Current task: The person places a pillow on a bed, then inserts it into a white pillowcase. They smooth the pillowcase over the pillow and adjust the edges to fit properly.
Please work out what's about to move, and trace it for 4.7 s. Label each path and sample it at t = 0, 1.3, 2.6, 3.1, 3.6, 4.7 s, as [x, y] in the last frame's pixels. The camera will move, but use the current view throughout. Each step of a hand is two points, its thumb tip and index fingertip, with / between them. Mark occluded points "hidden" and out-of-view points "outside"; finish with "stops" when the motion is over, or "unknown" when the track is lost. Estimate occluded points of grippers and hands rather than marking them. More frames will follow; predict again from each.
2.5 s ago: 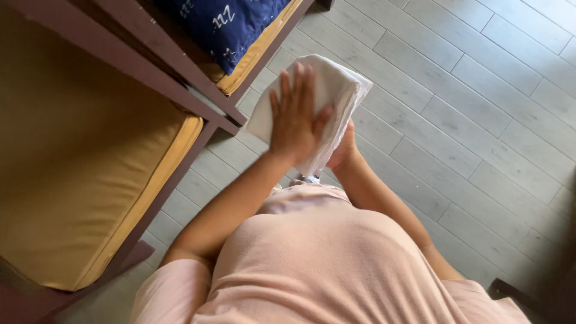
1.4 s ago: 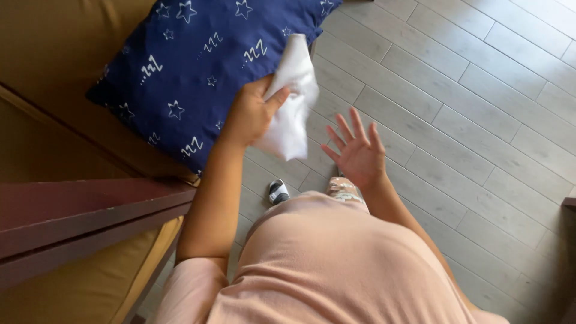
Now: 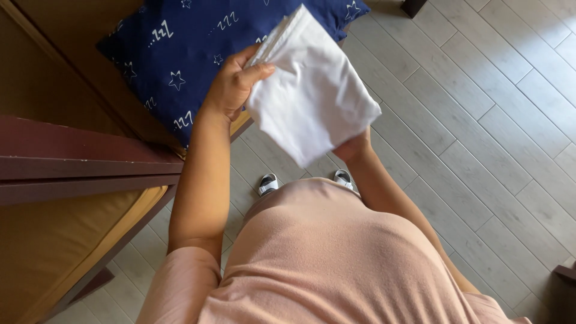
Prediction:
folded white pillowcase: [311, 90] [323, 95] [346, 102] [336, 101] [327, 108] [327, 108]
left hand: [271, 68]/[281, 52] [363, 137]/[362, 95] [318, 65]/[307, 37] [289, 65]/[279, 53] [345, 81]/[332, 43] [311, 84]/[315, 71]
right hand: [351, 100]/[326, 91] [341, 105]/[329, 92] [383, 106]/[372, 76] [373, 110]/[361, 73] [365, 80]/[329, 62] [384, 86]/[346, 75]

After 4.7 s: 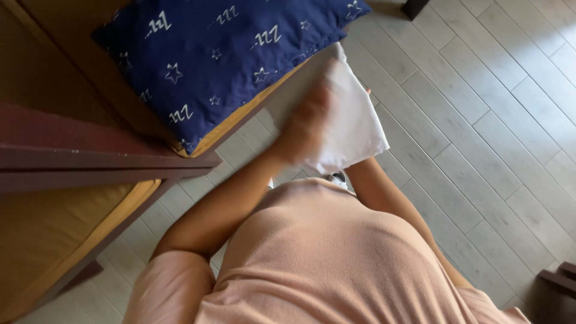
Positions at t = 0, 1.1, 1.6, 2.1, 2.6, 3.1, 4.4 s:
folded white pillowcase: [330, 112] [285, 108] [198, 212] [127, 264] [67, 216] [76, 210] [76, 210]
blue star-print pillow: [216, 50] [216, 50] [216, 50] [216, 50] [216, 50] [213, 42] [223, 28]
left hand: [316, 88]/[320, 75] [239, 113]/[216, 99] [177, 246]/[162, 241] [122, 269]/[105, 268] [104, 222]/[98, 225] [194, 157]/[186, 150] [176, 119]/[194, 134]
right hand: [386, 92]/[349, 78] [292, 86]/[245, 101] [211, 179]/[201, 185] [136, 222]/[143, 219] [136, 201]/[141, 205] [195, 129]/[190, 124] [306, 7]/[294, 34]

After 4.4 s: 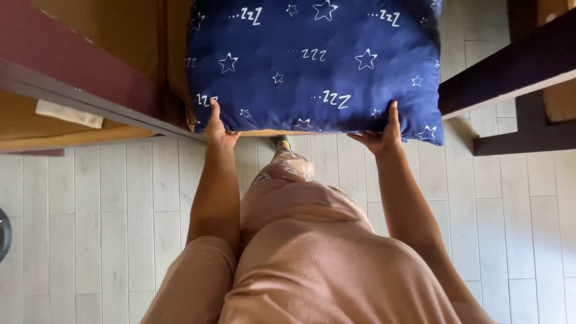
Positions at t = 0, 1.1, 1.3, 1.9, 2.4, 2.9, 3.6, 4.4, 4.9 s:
blue star-print pillow: [313, 59] outside stops
left hand: [212, 101]/[219, 119] [235, 1]/[232, 10] [268, 60]/[255, 53] [324, 77]/[323, 54] [275, 48]/[263, 31] [270, 50]/[262, 31] [298, 17]/outside [283, 5]/outside [291, 41]/[285, 21]
right hand: [397, 101]/[370, 108] outside/[364, 1] [323, 62]/[327, 56] [353, 73]/[366, 59] [350, 72]/[366, 57] [363, 33]/[383, 21] [374, 55]/[397, 46] [371, 55]/[393, 46] [308, 39]/[317, 20]

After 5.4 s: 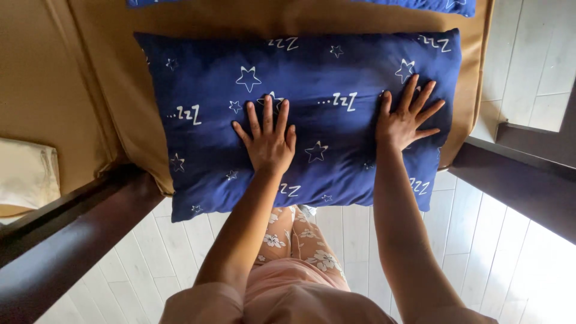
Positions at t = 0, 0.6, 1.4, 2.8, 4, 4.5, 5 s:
blue star-print pillow: [304, 121] [304, 121] [304, 121] [304, 121] [323, 126] [320, 121] [325, 149]
left hand: [292, 126]/[285, 101] [394, 88]/[403, 57] [249, 142]/[227, 127] unknown
right hand: [385, 94]/[416, 77] [391, 92]/[415, 77] [305, 137]/[310, 117] [379, 155]/[407, 141] [559, 172]/[567, 120] [436, 168]/[434, 164] [400, 126]/[426, 112]

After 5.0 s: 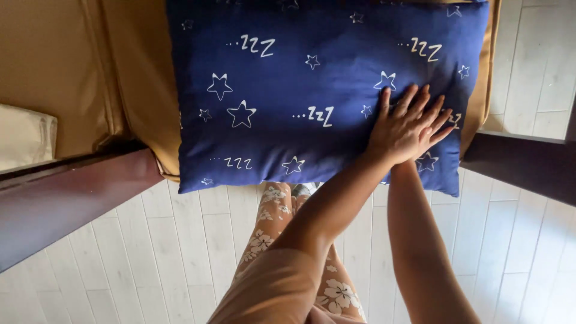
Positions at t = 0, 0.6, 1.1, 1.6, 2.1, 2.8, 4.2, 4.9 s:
blue star-print pillow: [322, 95] [322, 95] [322, 95] [322, 95] [322, 95] [304, 114] [279, 108] [289, 116]
left hand: [426, 125]/[430, 98] [231, 92]/[218, 68] [226, 91]/[214, 67] [415, 75]/[414, 50] [178, 34]/[203, 12] [348, 100]/[346, 74] unknown
right hand: [402, 104]/[428, 90] [384, 117]/[411, 91] [369, 57]/[388, 31] [419, 68]/[454, 46] [423, 66]/[462, 44] [345, 112]/[352, 82] [367, 132]/[395, 108] [363, 132]/[395, 114]

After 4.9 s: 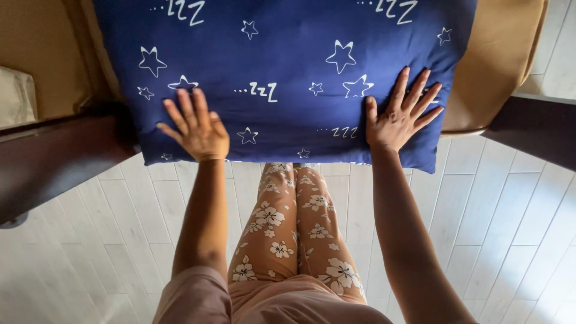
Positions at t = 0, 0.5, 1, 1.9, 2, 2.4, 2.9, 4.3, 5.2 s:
blue star-print pillow: [288, 67] [288, 67] [288, 67] [288, 67] [288, 67] [288, 67] [283, 80] [293, 65] [295, 74]
left hand: [209, 111]/[196, 88] [383, 112]/[387, 85] [177, 82]/[158, 58] [194, 30]/outside [219, 22]/outside [345, 39]/[349, 6] [114, 33]/[95, 19] [151, 132]/[133, 130] [162, 67]/[140, 49]
right hand: [367, 93]/[409, 69] [384, 92]/[416, 71] [359, 103]/[400, 79] [361, 104]/[397, 81] [363, 103]/[398, 80] [366, 102]/[403, 81] [371, 104]/[401, 82] [436, 128]/[454, 119] [393, 81]/[427, 60]

